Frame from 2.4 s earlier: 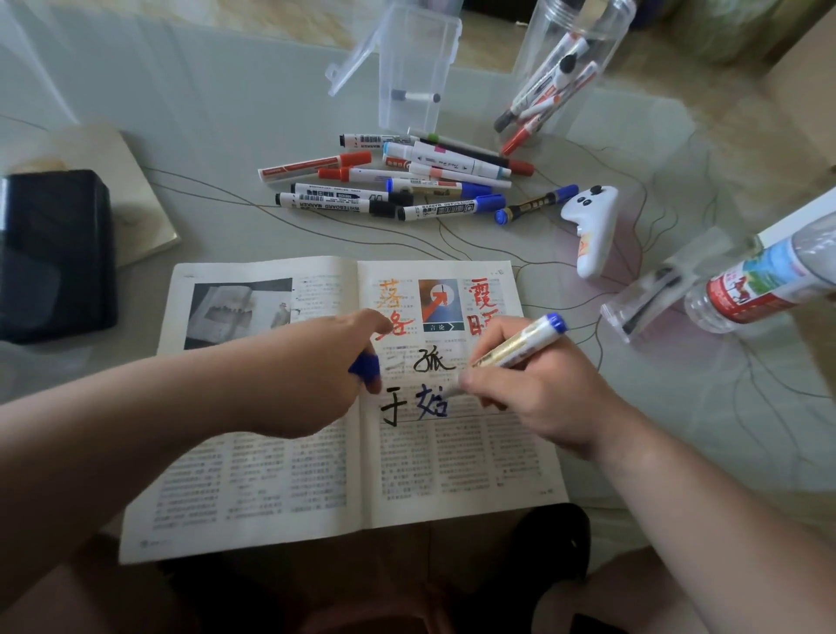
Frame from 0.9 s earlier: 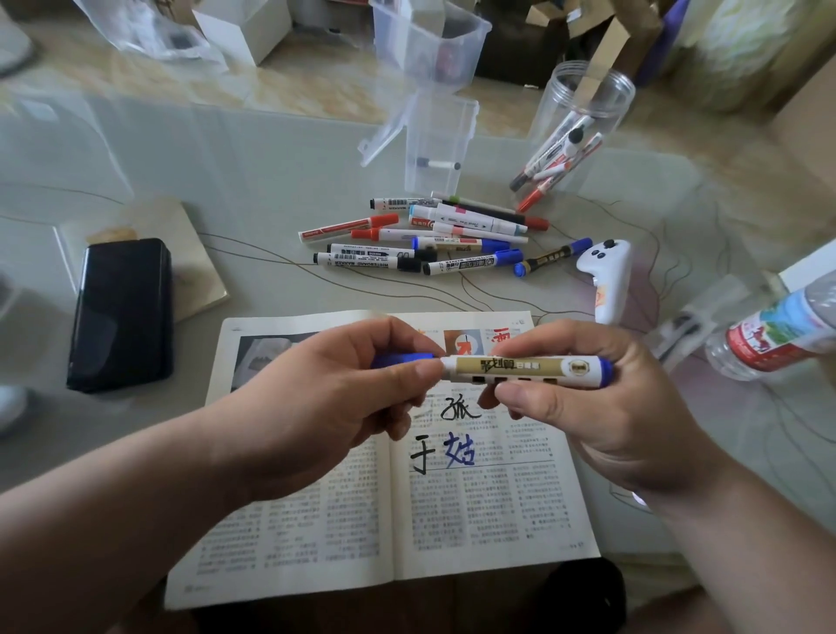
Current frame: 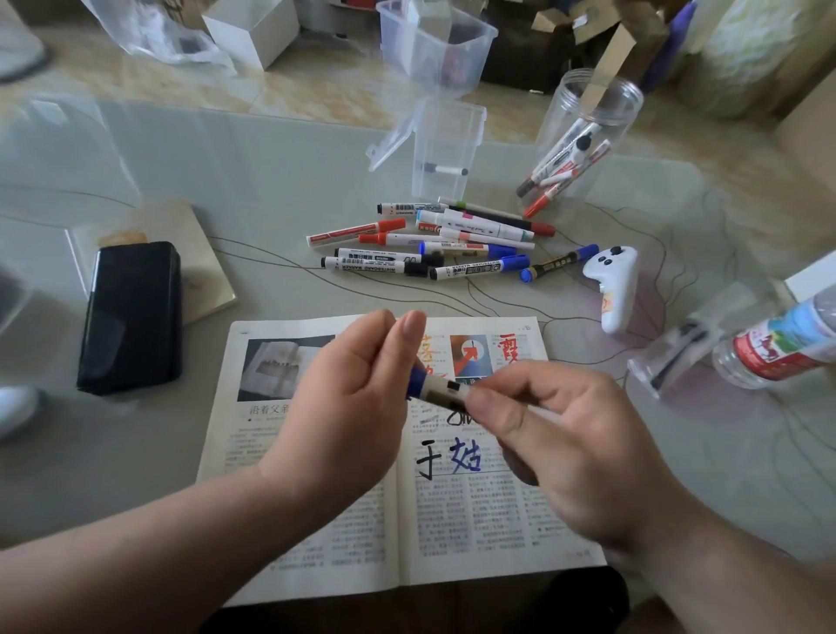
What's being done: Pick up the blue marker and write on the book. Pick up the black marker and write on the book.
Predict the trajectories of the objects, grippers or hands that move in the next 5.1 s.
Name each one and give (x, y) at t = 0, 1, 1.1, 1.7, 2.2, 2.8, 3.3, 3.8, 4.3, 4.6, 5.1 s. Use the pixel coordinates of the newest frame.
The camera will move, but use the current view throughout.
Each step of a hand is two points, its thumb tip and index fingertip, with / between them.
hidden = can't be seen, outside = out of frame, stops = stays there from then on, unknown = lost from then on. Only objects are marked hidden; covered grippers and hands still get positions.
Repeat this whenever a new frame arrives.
blue marker with gold label: (460, 396) (497, 345) (529, 301) (548, 158) stops
white marker with blue cap and black end: (479, 268) (479, 268) (479, 268) (479, 268) (461, 269) (466, 279) (526, 387) (607, 390) (561, 404) (558, 388) (538, 389)
left hand: (420, 305)/(409, 371) (507, 247)/(473, 281) (504, 232)/(468, 269) (437, 198)/(406, 236) (359, 234)/(331, 262) (414, 307)/(396, 288) (508, 409)/(501, 438) (501, 458)/(473, 384) (452, 498)/(453, 360) stops
right hand: (474, 401)/(464, 412) (509, 303)/(518, 315) (532, 245)/(545, 269) (629, 29)/(645, 20) (470, 273)/(451, 263) (483, 256)/(496, 269) (502, 372)/(511, 399) (574, 373)/(597, 391) (511, 410)/(514, 404) (504, 388)/(511, 385) (488, 397)/(501, 397)

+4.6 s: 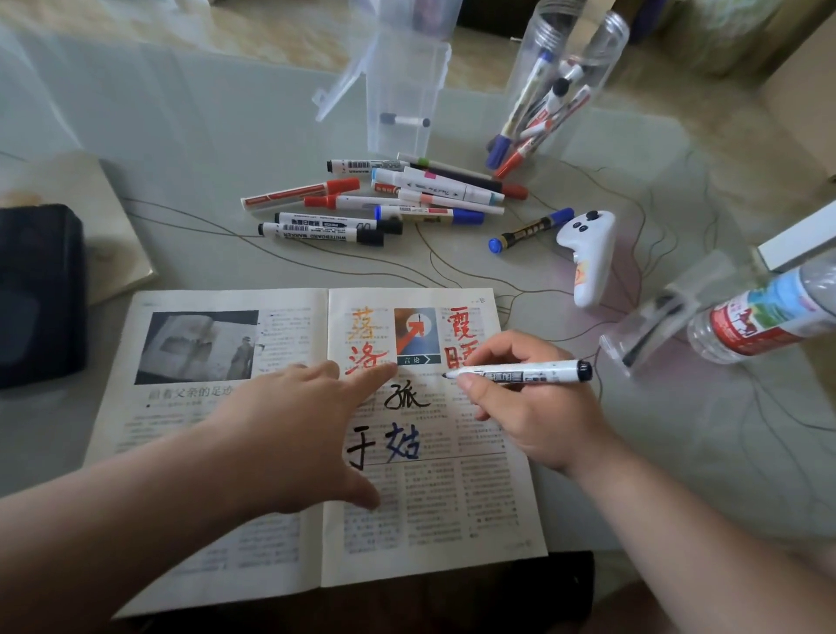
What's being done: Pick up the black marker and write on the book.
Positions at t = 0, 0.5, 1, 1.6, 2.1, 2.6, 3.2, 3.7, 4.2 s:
white marker with blue cap and black end: (520, 374) (500, 374) (497, 380) (509, 363) (508, 364) (511, 359) (508, 367) (534, 342) (475, 400)
left hand: (402, 493)/(406, 337) (400, 491)/(401, 339) (398, 493)/(400, 338) (397, 491)/(401, 339) (398, 491)/(402, 340) (398, 491)/(402, 339) (401, 493)/(402, 337) (372, 416)/(413, 286) (394, 452)/(437, 359)
right hand: (461, 373)/(470, 370) (446, 382)/(459, 382) (441, 393)/(455, 395) (456, 368)/(476, 378) (454, 375)/(472, 381) (461, 374)/(480, 378) (458, 387)/(482, 391) (474, 336)/(463, 353) (414, 421)/(434, 416)

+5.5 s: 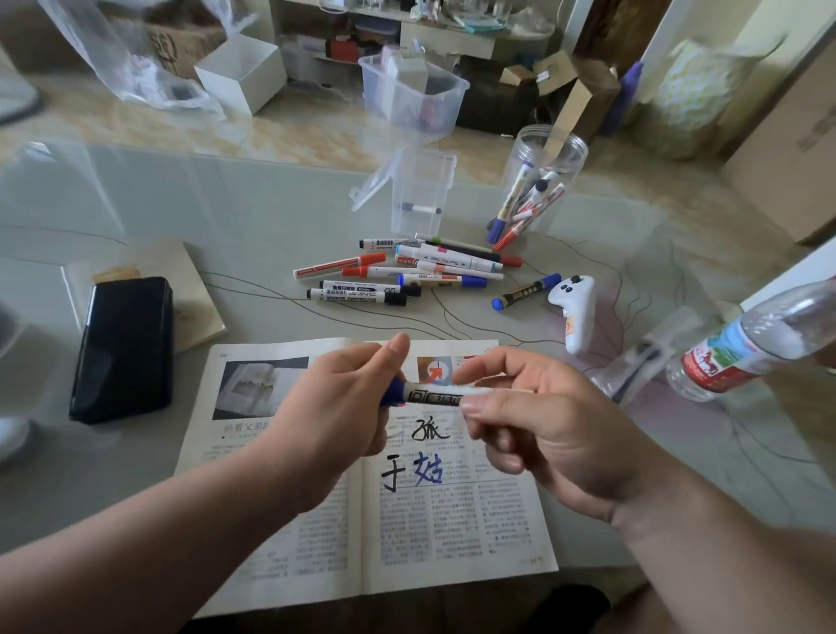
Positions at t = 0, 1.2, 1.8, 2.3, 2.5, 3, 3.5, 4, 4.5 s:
white marker with blue cap and black end: (451, 396) (739, 399) outside hidden hidden hidden hidden hidden hidden
white marker with black cap: (357, 295) (357, 295) (357, 295) (357, 295) (357, 295) (357, 295) (359, 311) (485, 391) (527, 457)
left hand: (403, 334)/(401, 391) (676, 355)/(612, 417) outside outside (677, 468)/(631, 508) (379, 327)/(357, 353) (354, 323)/(333, 340) (460, 418)/(444, 414) (520, 474)/(498, 497)
right hand: (459, 413)/(450, 389) (757, 345)/(774, 388) outside outside outside (433, 340)/(422, 342) (381, 305)/(368, 301) (431, 425)/(432, 416) (506, 475)/(482, 473)

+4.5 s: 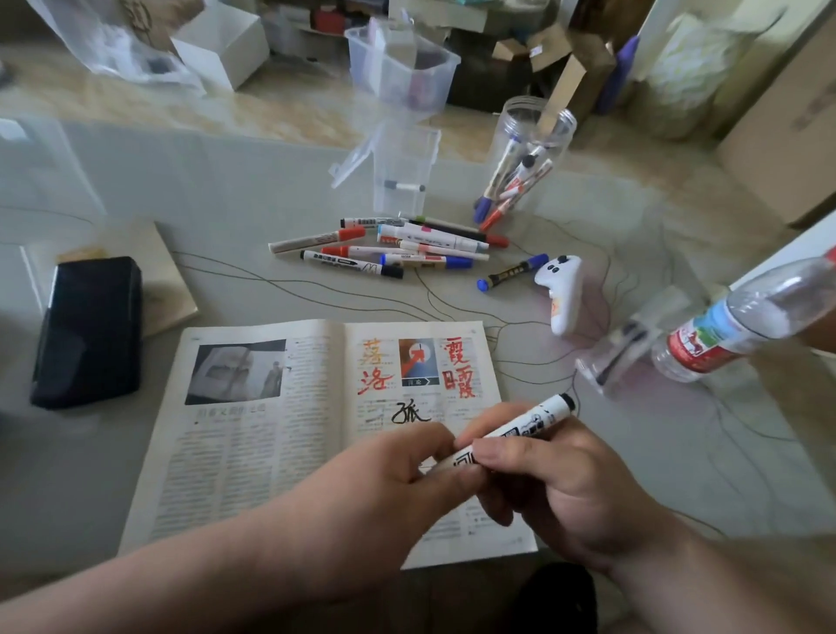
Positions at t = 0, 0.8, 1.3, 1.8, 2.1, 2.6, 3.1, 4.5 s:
white marker with black cap: (503, 438) (511, 413) (501, 406) (498, 413) (494, 414) (497, 414) (500, 412) (508, 405)
left hand: (493, 456)/(470, 479) (424, 509)/(414, 372) (423, 498)/(411, 364) (419, 497)/(400, 360) stops
right hand: (478, 457)/(456, 455) (468, 415)/(467, 412) (452, 412)/(466, 418) (449, 421)/(464, 424) (445, 422)/(460, 424) (445, 425)/(461, 428) (451, 428)/(471, 432) (460, 428)/(478, 430)

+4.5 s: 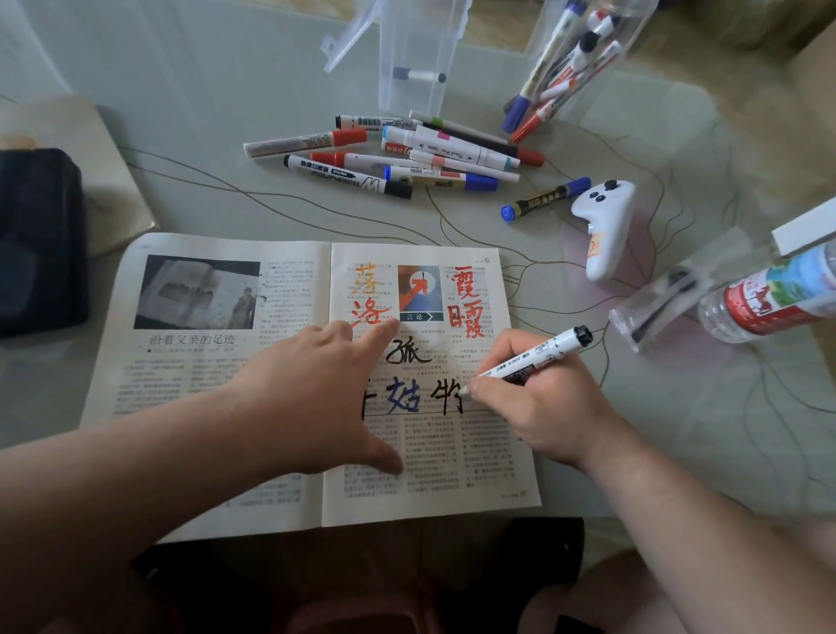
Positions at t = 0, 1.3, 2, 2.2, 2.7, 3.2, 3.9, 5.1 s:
white marker with black cap: (529, 362) (536, 353) (425, 371) (404, 383) (413, 372) (437, 322) outside (531, 64)
left hand: (418, 466)/(403, 302) (478, 500)/(480, 271) (376, 297)/(346, 386) (375, 300)/(354, 374) (353, 251)/(306, 360) (357, 249)/(320, 321) (394, 54)/(370, 75) (355, 223)/(324, 240)
right hand: (470, 385)/(491, 390) (472, 374)/(480, 375) (428, 398)/(428, 386) (387, 408)/(392, 377) (372, 409)/(371, 370) (457, 330)/(452, 323) outside (392, 190)/(378, 172)

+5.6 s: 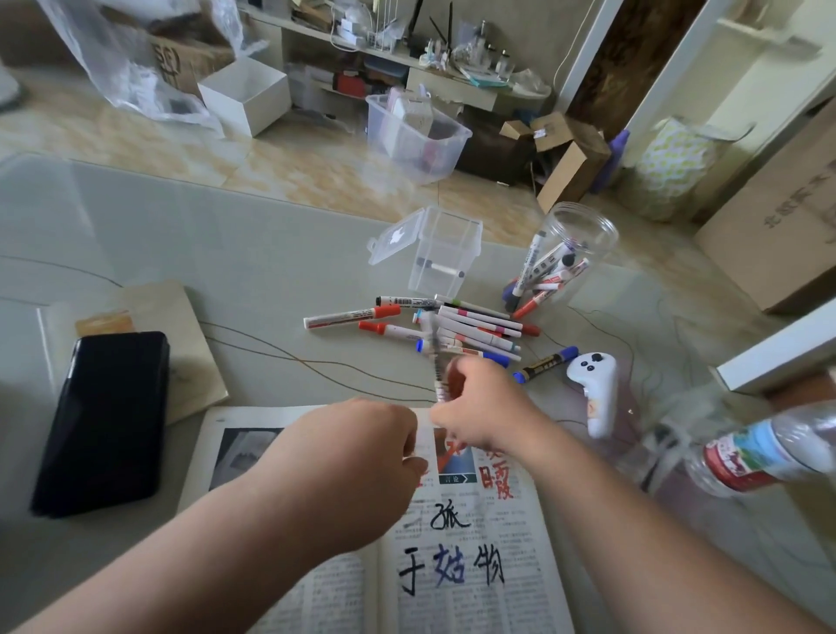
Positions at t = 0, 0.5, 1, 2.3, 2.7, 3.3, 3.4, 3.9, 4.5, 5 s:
white marker with black cap: (438, 366) (641, 605) outside (608, 499) (605, 503) (607, 496) (612, 496) (608, 510) (610, 506) (620, 506)
left hand: (433, 440)/(409, 440) (514, 591)/(513, 602) outside outside/(518, 539) stops
right hand: (445, 409)/(442, 395) (549, 583)/(534, 576) outside (539, 488)/(542, 492) (535, 490)/(544, 499) (538, 488)/(555, 500) (541, 485)/(560, 498) (541, 501)/(543, 508) (545, 500)/(548, 506) (549, 501)/(559, 506)

